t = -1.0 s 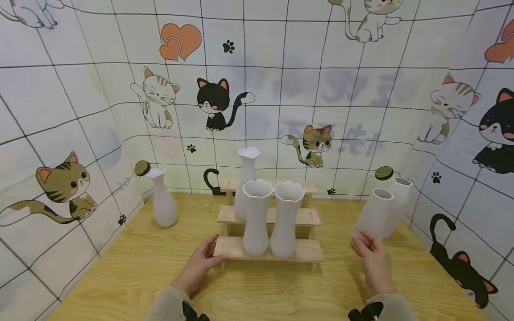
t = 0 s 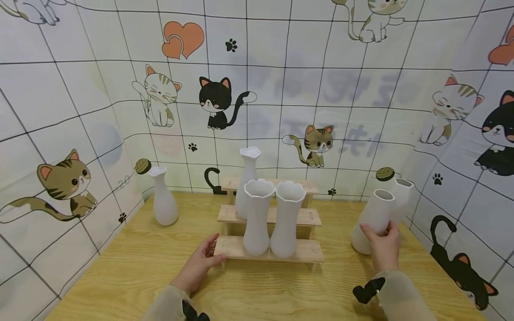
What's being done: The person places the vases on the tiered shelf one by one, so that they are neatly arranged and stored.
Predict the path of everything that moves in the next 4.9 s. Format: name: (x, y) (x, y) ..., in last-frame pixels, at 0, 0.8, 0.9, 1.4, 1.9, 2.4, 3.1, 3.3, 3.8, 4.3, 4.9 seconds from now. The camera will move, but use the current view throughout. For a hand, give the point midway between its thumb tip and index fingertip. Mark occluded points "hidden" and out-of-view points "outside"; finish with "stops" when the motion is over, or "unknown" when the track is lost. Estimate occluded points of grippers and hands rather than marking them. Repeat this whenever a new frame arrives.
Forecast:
white tapered vase with round mouth: (373, 221) (373, 222) (373, 222) (372, 219) (369, 211) (362, 200) (341, 188) (333, 187) (321, 186) (314, 186) (309, 185)
right hand: (379, 220) (376, 224) (377, 225) (376, 223) (370, 215) (363, 203) (343, 192) (336, 192) (324, 189) (315, 190) (310, 190)

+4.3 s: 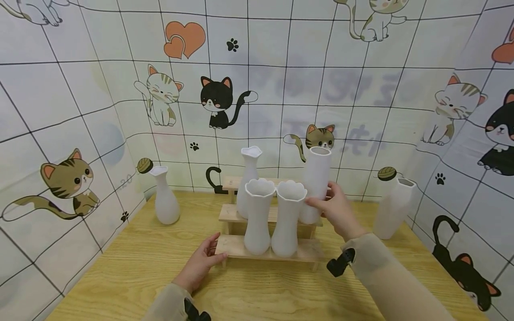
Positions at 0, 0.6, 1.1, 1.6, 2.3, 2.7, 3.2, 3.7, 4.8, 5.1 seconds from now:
white tapered vase with round mouth: (315, 185) (310, 185) (306, 183) (304, 183) stops
right hand: (316, 190) (311, 190) (308, 189) (306, 188) (305, 188) (306, 190) (332, 194) (381, 201) (401, 201) (398, 200)

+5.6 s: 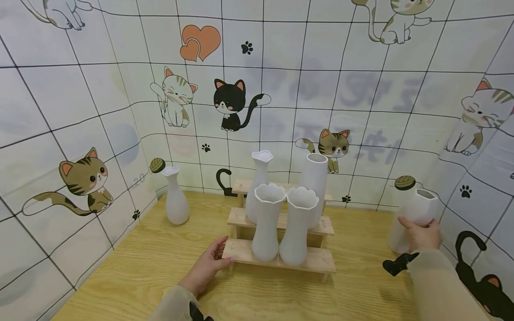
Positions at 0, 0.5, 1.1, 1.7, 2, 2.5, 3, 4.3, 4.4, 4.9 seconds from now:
white faceted vase: (414, 218) (414, 219) (412, 220) (408, 220) (403, 217) (395, 201) (382, 184) (340, 155) (337, 154) (333, 154)
right hand: (417, 213) (418, 215) (416, 219) (413, 220) (408, 214) (398, 198) (387, 181) (344, 150) (342, 150) (337, 151)

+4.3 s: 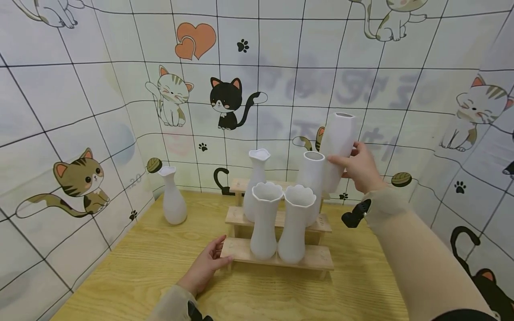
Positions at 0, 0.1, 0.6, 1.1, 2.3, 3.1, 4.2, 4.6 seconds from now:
white faceted vase: (337, 152) (334, 152) (330, 152) (325, 151) (321, 151) stops
right hand: (341, 148) (339, 148) (334, 148) (331, 148) (327, 150) (327, 150) (341, 173) (349, 198)

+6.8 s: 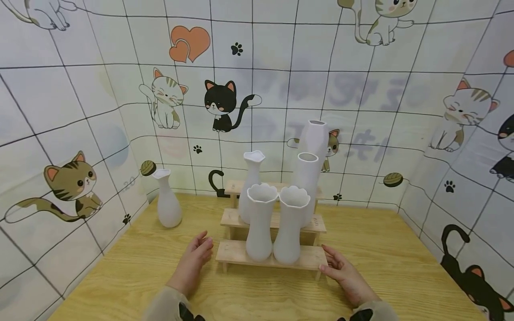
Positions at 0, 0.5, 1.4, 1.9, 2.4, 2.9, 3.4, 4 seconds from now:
left hand: (212, 234) (174, 218) (164, 200) (169, 202) (170, 203) (171, 204) stops

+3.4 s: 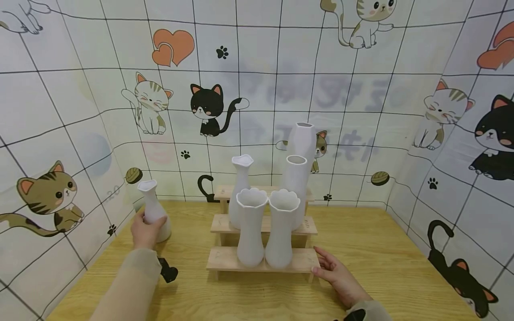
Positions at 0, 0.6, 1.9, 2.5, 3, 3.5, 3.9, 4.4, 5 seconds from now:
white narrow-necked vase with flared rim: (155, 212) (157, 213) (181, 188) (198, 174) (203, 160) (212, 156) (218, 157) (224, 158) (228, 158)
left hand: (158, 214) (161, 214) (186, 190) (203, 175) (209, 163) (217, 159) (224, 158) (230, 160) (232, 162)

